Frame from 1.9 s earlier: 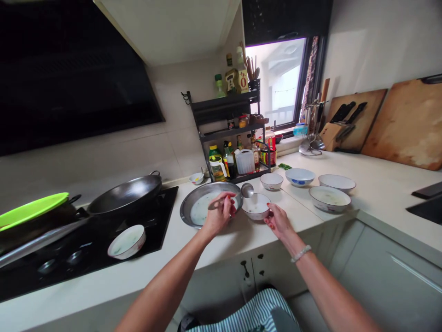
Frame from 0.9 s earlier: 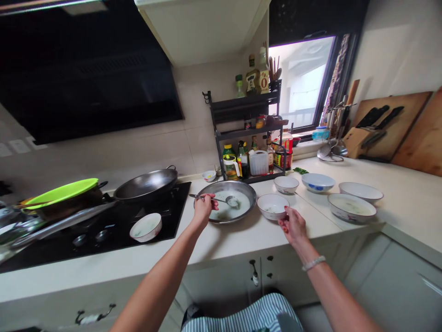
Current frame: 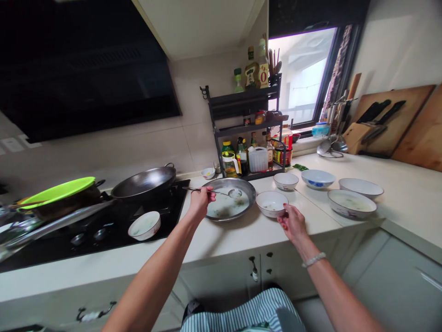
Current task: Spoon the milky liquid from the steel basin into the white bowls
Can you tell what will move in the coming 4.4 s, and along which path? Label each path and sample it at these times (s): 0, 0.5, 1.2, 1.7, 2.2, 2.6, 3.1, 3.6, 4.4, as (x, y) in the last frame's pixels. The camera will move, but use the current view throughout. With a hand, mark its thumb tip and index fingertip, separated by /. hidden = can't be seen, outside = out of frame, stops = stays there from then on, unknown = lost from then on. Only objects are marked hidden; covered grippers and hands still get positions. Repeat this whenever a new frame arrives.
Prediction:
steel ladle: (218, 192) (219, 191) (234, 188) (259, 203) (224, 191) (224, 201) (217, 198) (217, 197) (219, 195)
left hand: (208, 189)/(212, 188) (210, 189)/(214, 187) (225, 183)/(228, 183) (261, 205)/(265, 207) (216, 188)/(219, 188) (220, 197)/(222, 198) (206, 195)/(210, 193) (207, 194)/(211, 192) (210, 191)/(213, 190)

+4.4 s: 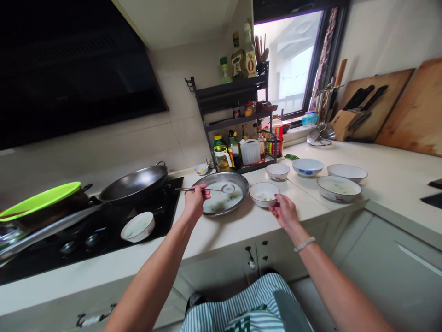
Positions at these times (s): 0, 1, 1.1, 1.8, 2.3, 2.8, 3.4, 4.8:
steel ladle: (211, 190) (248, 194) (252, 195) (213, 195) (208, 194) (208, 193) (213, 190) (253, 195)
left hand: (202, 187)/(205, 185) (249, 194)/(253, 196) (251, 200)/(257, 203) (208, 191)/(211, 192) (200, 191)/(204, 190) (199, 191)/(202, 189) (204, 188)/(207, 186) (253, 198)/(259, 200)

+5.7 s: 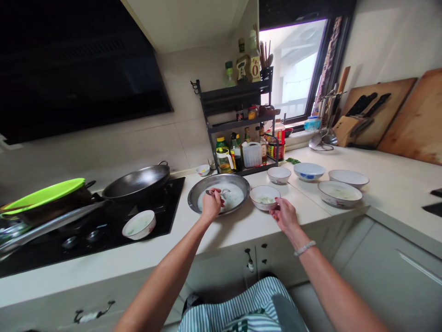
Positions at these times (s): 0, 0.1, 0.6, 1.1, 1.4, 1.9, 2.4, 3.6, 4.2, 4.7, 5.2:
steel ladle: (218, 194) (215, 195) (214, 192) (213, 190) (214, 189) (215, 187) (235, 184) (210, 187) (216, 196) (210, 193) (212, 192)
left hand: (218, 191)/(221, 193) (214, 191)/(218, 191) (207, 190)/(211, 188) (207, 189)/(209, 186) (207, 188)/(210, 186) (207, 186)/(211, 183) (226, 180)/(231, 180) (210, 184)/(214, 182) (212, 193)/(215, 193) (201, 191)/(205, 189) (203, 190)/(207, 188)

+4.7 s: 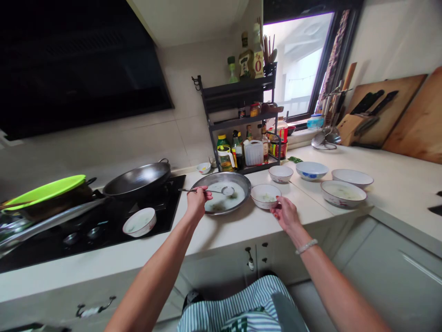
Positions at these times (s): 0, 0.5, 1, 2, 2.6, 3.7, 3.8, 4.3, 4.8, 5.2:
steel ladle: (211, 191) (213, 190) (216, 188) (255, 192) (249, 189) (213, 192) (212, 191) (213, 190) (214, 189) (217, 186)
left hand: (202, 189)/(206, 187) (204, 188)/(208, 186) (209, 185)/(211, 184) (254, 194)/(259, 196) (240, 186)/(246, 188) (205, 189)/(208, 187) (204, 189)/(208, 186) (205, 189)/(209, 186) (207, 187)/(210, 185) (209, 184)/(212, 182)

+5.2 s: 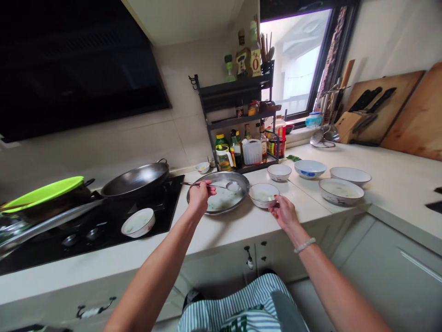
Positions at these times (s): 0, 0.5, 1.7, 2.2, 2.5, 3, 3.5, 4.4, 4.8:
steel ladle: (215, 185) (239, 185) (211, 191) (213, 191) (210, 190) (212, 189) (213, 189) (224, 182) (243, 188)
left hand: (207, 183)/(210, 181) (233, 180)/(237, 180) (208, 188)/(211, 189) (206, 189)/(210, 187) (203, 188)/(207, 186) (204, 188)/(208, 185) (206, 187)/(209, 185) (214, 180)/(218, 178) (240, 183)/(244, 185)

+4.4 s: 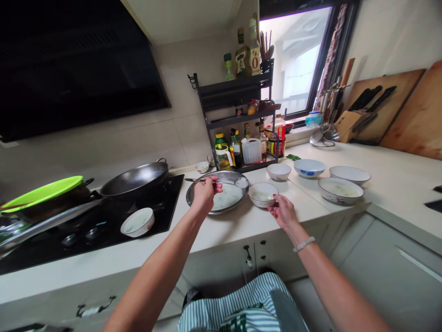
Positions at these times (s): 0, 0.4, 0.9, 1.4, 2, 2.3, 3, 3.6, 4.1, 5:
steel ladle: (223, 182) (242, 187) (255, 194) (221, 183) (218, 193) (213, 189) (213, 188) (214, 188) (215, 186) (249, 192)
left hand: (213, 180)/(217, 178) (239, 182)/(243, 184) (255, 205)/(261, 205) (213, 182)/(217, 181) (214, 189)/(218, 189) (205, 188)/(209, 185) (205, 186)/(209, 183) (207, 186)/(210, 184) (207, 184)/(210, 182) (250, 192)/(255, 195)

